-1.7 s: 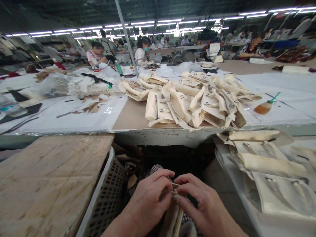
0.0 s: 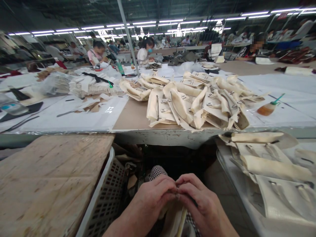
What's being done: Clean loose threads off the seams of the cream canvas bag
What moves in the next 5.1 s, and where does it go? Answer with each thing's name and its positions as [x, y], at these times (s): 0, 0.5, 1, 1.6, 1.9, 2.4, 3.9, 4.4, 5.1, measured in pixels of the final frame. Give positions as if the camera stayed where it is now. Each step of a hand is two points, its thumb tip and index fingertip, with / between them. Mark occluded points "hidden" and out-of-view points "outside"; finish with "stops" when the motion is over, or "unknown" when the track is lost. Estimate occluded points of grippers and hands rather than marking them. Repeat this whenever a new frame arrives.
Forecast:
cream canvas bag: [173, 217] [175, 214] [179, 211] [180, 211] [180, 216] [170, 222] outside outside [170, 227]
left hand: [174, 195]/[180, 199] [173, 192]/[177, 197] [171, 191]/[176, 195] [174, 188]/[173, 194] [176, 193]/[172, 191] [163, 204]/[165, 203] [139, 223]/[139, 221] [134, 229]/outside [163, 198]/[162, 204]
right hand: [181, 194]/[175, 196] [182, 191]/[178, 196] [189, 196]/[186, 197] [188, 194]/[186, 190] [185, 200]/[181, 193] [171, 198]/[170, 202] [169, 192]/[164, 195] [168, 189]/[164, 191] [174, 194]/[171, 200]

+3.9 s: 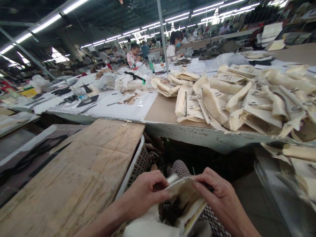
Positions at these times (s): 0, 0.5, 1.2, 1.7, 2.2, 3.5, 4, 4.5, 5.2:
cream canvas bag: [172, 212] [175, 212] [195, 211] [215, 219] [184, 207] [176, 164] [178, 162] [183, 174] [199, 209]
left hand: [168, 197]/[168, 196] [164, 200]/[162, 208] [189, 186]/[188, 190] [185, 174]/[180, 192] [173, 182]/[179, 176] [169, 145]/[176, 150] [178, 149]/[180, 146] [181, 153]/[178, 157] [177, 177]/[179, 183]
right hand: [196, 181]/[190, 183] [195, 179]/[190, 180] [202, 185]/[197, 190] [192, 164]/[187, 169] [175, 176]/[173, 180] unknown

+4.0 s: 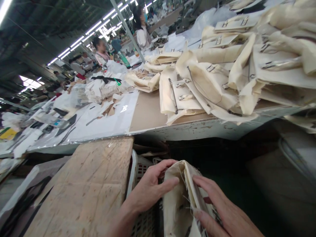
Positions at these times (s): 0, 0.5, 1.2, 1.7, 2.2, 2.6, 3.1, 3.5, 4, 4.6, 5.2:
cream canvas bag: [182, 201] [196, 236] outside outside outside outside outside outside outside outside outside
left hand: [177, 179]/[180, 167] [183, 183]/[181, 191] outside outside outside [175, 228]/outside [178, 221]/outside [181, 216]/[183, 235] [182, 221]/outside [179, 224]/outside [182, 234]/[179, 205]
right hand: [199, 211]/[191, 180] outside outside outside outside outside outside/[216, 234] outside outside/[215, 236] outside outside

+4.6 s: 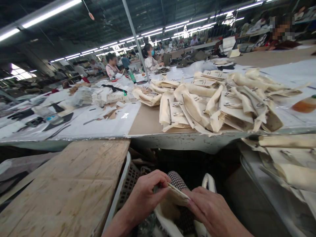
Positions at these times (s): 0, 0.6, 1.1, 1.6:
cream canvas bag: [177, 211] [175, 213] [178, 209] [184, 209]
left hand: [166, 188]/[166, 194] [167, 189]/[167, 176] [169, 176]/[172, 179] [172, 180]/[176, 184]
right hand: [188, 200]/[184, 205] [190, 205]/[185, 208] [191, 198]/[183, 200] [193, 195]/[188, 203]

